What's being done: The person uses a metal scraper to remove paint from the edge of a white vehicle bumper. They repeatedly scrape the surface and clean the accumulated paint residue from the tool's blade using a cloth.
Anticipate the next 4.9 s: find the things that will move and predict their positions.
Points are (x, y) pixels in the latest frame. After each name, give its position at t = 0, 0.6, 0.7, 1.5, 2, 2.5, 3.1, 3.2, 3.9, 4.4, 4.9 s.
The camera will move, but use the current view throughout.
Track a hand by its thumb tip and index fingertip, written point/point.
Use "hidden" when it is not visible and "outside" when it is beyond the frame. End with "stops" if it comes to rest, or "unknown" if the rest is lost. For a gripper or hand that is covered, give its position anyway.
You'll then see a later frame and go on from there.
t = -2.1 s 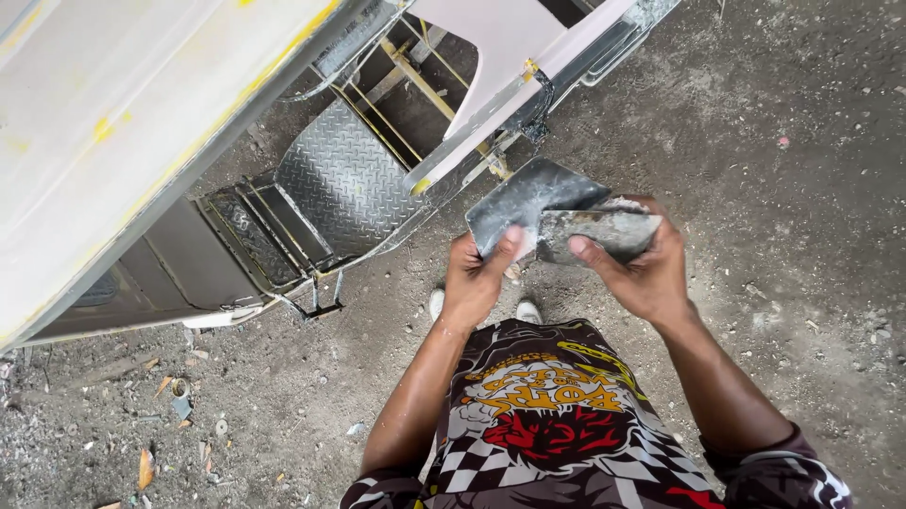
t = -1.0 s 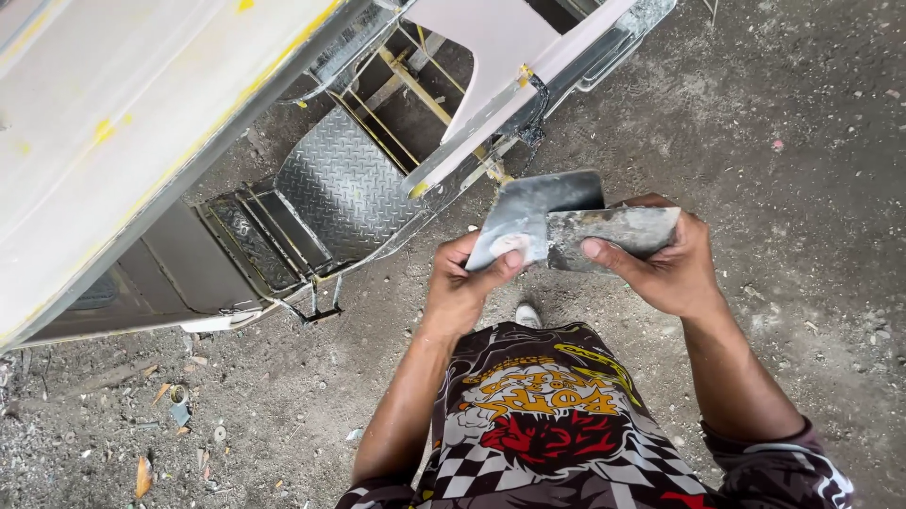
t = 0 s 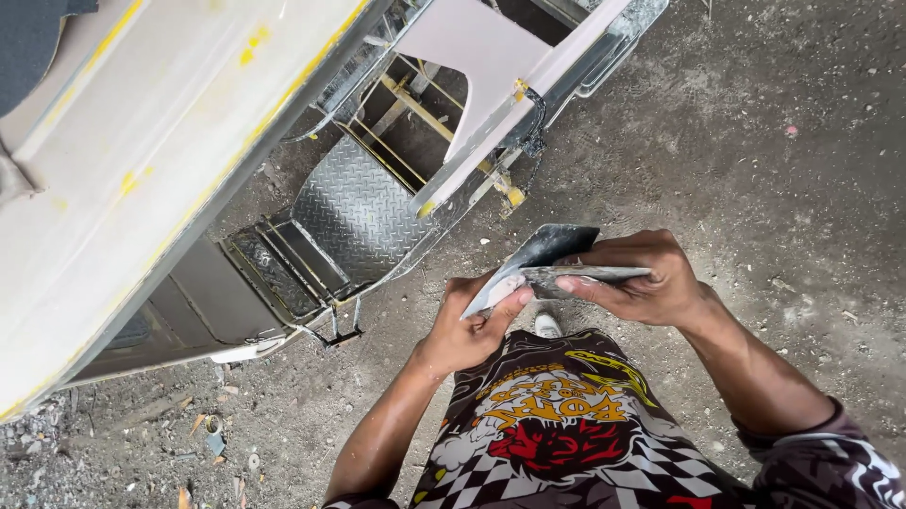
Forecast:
dark steel scraper blade: (527, 259) (514, 250) (514, 237) (482, 283) (477, 286) (468, 280) (473, 295) (471, 297) (456, 285) (446, 281) (469, 288)
stained grey metal scraper blade: (583, 276) (599, 272) (606, 265) (527, 327) (520, 340) (512, 345) (513, 339) (512, 340) (509, 348) (512, 329) (521, 346)
left hand: (526, 294)/(525, 289) (508, 287)/(515, 278) (469, 270)/(490, 244) (402, 215)/(480, 244) (454, 207)/(472, 248) (437, 208)/(450, 232) (445, 217)/(460, 236) (447, 223)/(461, 231) (413, 222)/(434, 248) (385, 232)/(424, 249) (440, 222)/(453, 238)
right hand: (568, 284)/(570, 270) (581, 283)/(580, 269) (586, 278)/(588, 263) (535, 342)/(496, 314) (525, 333)/(486, 315) (502, 338)/(480, 309) (519, 347)/(478, 337) (521, 342)/(477, 340) (501, 340)/(473, 311) (496, 330)/(485, 305) (529, 336)/(488, 335)

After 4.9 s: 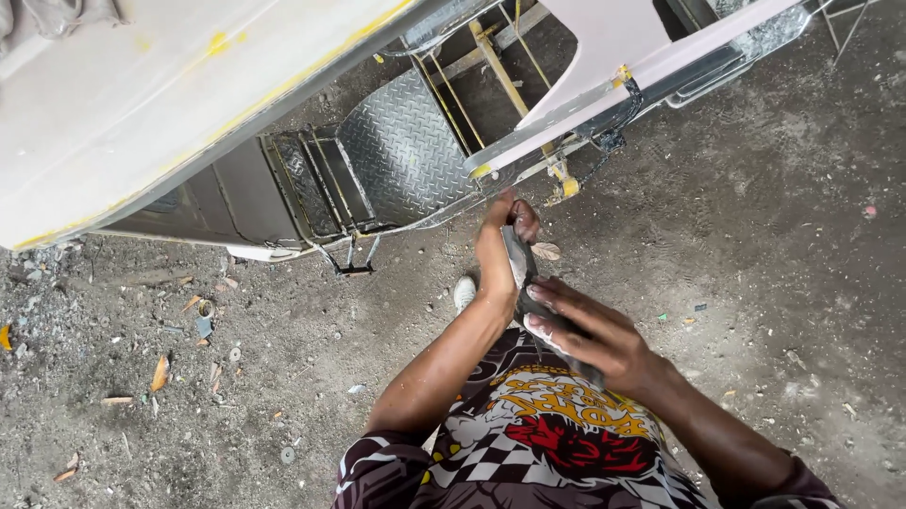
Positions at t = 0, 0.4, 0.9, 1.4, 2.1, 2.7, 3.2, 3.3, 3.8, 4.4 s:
dark steel scraper blade: (520, 269) (515, 253) (523, 257) (527, 270) (514, 265) (528, 286) (484, 300) (479, 297) (414, 306) (360, 318)
stained grey metal scraper blade: (561, 339) (562, 330) (576, 307) (574, 330) (542, 333) (575, 291) (526, 342) (515, 346) (432, 362) (375, 354)
left hand: (510, 194)/(519, 214) (478, 181)/(506, 217) (470, 178)/(498, 214) (501, 177)/(521, 203) (499, 186)/(510, 216) (527, 207)/(546, 220) (454, 198)/(484, 244) (460, 199)/(482, 248) (396, 220)/(411, 259) (319, 242)/(353, 274)
right hand: (568, 333)/(533, 319) (544, 319)/(540, 290) (552, 305)/(548, 291) (575, 325)/(552, 305) (545, 336)/(521, 292) (558, 301)/(553, 281) (528, 350)/(493, 328) (517, 352)/(485, 334) (433, 359)/(406, 337) (372, 357)/(350, 320)

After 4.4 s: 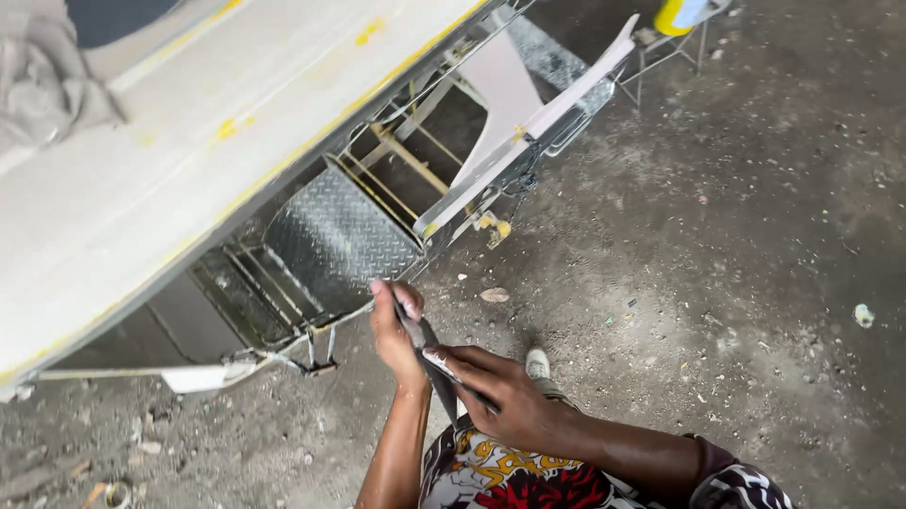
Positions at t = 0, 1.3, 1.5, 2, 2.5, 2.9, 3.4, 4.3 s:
dark steel scraper blade: (429, 353) (445, 353) (446, 323) (471, 332) (467, 334) (460, 329) (458, 337) (450, 338)
stained grey metal scraper blade: (462, 380) (482, 368) (502, 347) (512, 373) (502, 365) (507, 341) (499, 372) (509, 342)
left hand: (373, 287)/(410, 312) (380, 274)/(417, 287) (390, 254)/(423, 277) (430, 231)/(461, 264) (410, 248)/(451, 272) (388, 249)/(426, 273) (410, 242)/(435, 277) (375, 258)/(414, 292)
right hand: (455, 388)/(430, 351) (472, 372)/(454, 343) (488, 356)/(477, 342) (514, 369)/(482, 344) (492, 359)/(470, 328) (493, 352)/(482, 328) (502, 369)/(468, 343) (491, 350)/(475, 328)

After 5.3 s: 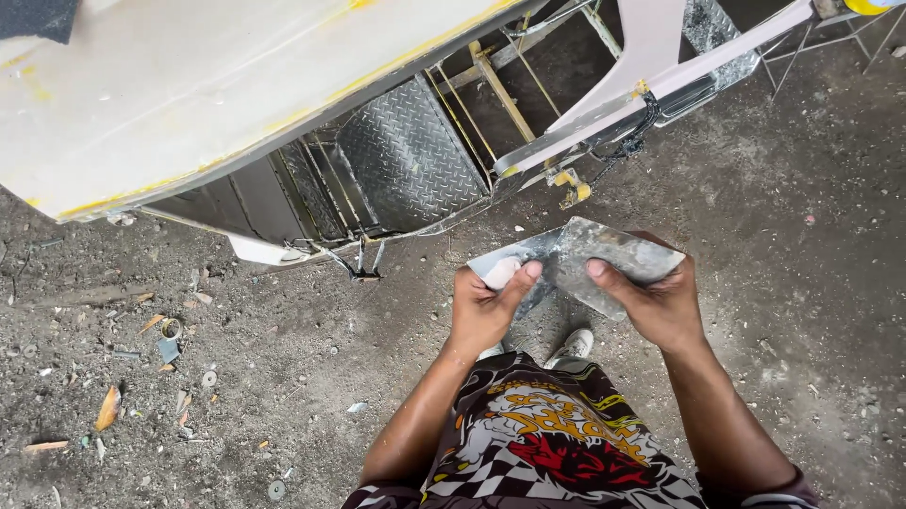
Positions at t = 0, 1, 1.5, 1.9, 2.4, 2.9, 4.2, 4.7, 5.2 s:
dark steel scraper blade: (518, 267) (517, 280) (533, 262) (542, 254) (543, 262) (535, 263) (505, 268) (540, 268) (549, 255)
stained grey metal scraper blade: (613, 264) (602, 283) (575, 309) (573, 312) (585, 313) (575, 311) (566, 290) (594, 282) (601, 276)
left hand: (535, 269)/(530, 285) (545, 285)/(546, 281) (499, 273)/(518, 286) (512, 268)/(533, 274) (530, 280)/(537, 282) (516, 262)/(521, 286) (486, 268)/(502, 270) (490, 275)/(526, 273) (548, 302)/(543, 268)
right hand: (595, 267)/(602, 248) (585, 298)/(582, 275) (563, 316)/(562, 302) (563, 314)/(561, 301) (572, 315)/(570, 295) (567, 318)/(558, 308) (552, 299)/(556, 274) (578, 292)/(594, 276) (590, 287)/(601, 267)

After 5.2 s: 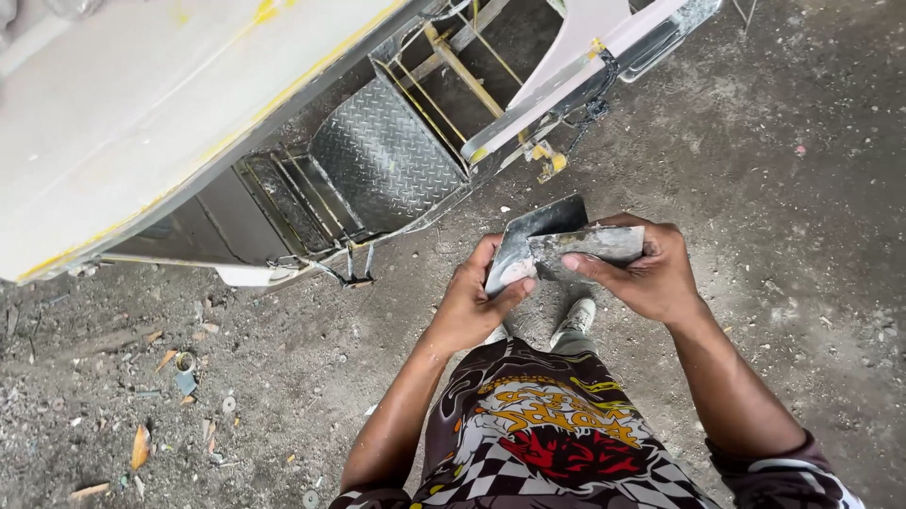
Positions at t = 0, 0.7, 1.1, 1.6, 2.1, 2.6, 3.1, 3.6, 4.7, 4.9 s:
dark steel scraper blade: (529, 236) (527, 244) (524, 224) (522, 230) (546, 220) (543, 242) (550, 232) (542, 232) (555, 195) (564, 191)
stained grey metal scraper blade: (585, 250) (570, 262) (574, 242) (553, 267) (589, 249) (579, 273) (590, 274) (591, 261) (643, 211) (644, 206)
left hand: (534, 284)/(525, 250) (524, 288)/(514, 293) (525, 271)/(525, 265) (525, 272)/(525, 267) (543, 265)/(539, 270) (536, 277)/(534, 279) (538, 268)/(524, 279) (539, 275)/(535, 273) (528, 204)/(547, 212) (551, 206)/(558, 206)
right hand: (575, 264)/(584, 241) (560, 277)/(557, 252) (560, 261)/(563, 237) (552, 274)/(535, 249) (574, 265)/(586, 253) (578, 283)/(568, 261) (585, 276)/(574, 257) (573, 279)/(582, 257) (637, 215)/(644, 204) (646, 214)/(659, 183)

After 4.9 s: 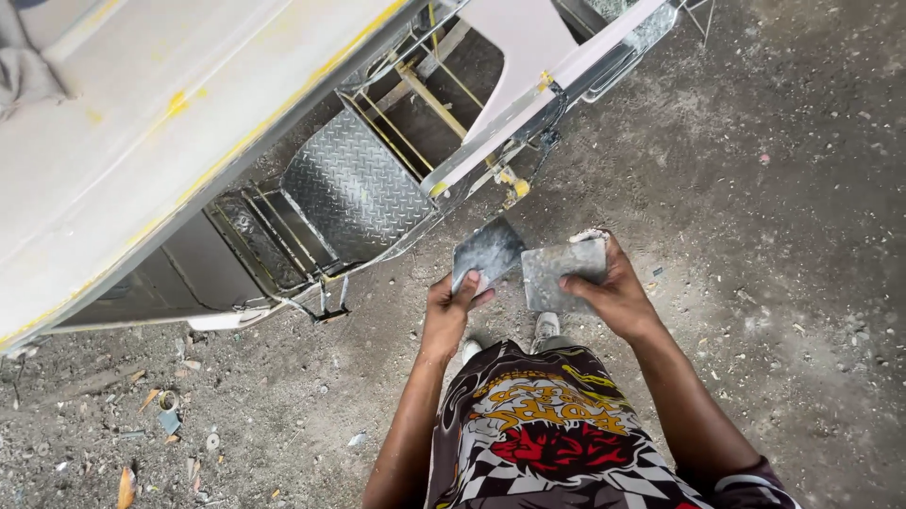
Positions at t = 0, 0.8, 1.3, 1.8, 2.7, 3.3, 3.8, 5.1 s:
dark steel scraper blade: (488, 257) (581, 218) (595, 137) (697, 191) (653, 172) (630, 196) (649, 195) hidden
stained grey metal scraper blade: (563, 273) (640, 228) (675, 182) (670, 128) (664, 139) (647, 165) (618, 171) (695, 189)
left hand: (475, 275)/(486, 271) (570, 208)/(566, 214) (598, 115)/(554, 106) (678, 174)/(639, 170) (648, 159)/(622, 154) (633, 193)/(587, 188) (631, 191)/(599, 184) (622, 217)/(626, 225)
right hand: (565, 281)/(577, 249) (651, 240)/(635, 222) (674, 191)/(662, 179) (666, 130)/(653, 97) (670, 133)/(651, 136) (649, 172)/(630, 165) (624, 175)/(602, 173) (721, 177)/(701, 180)

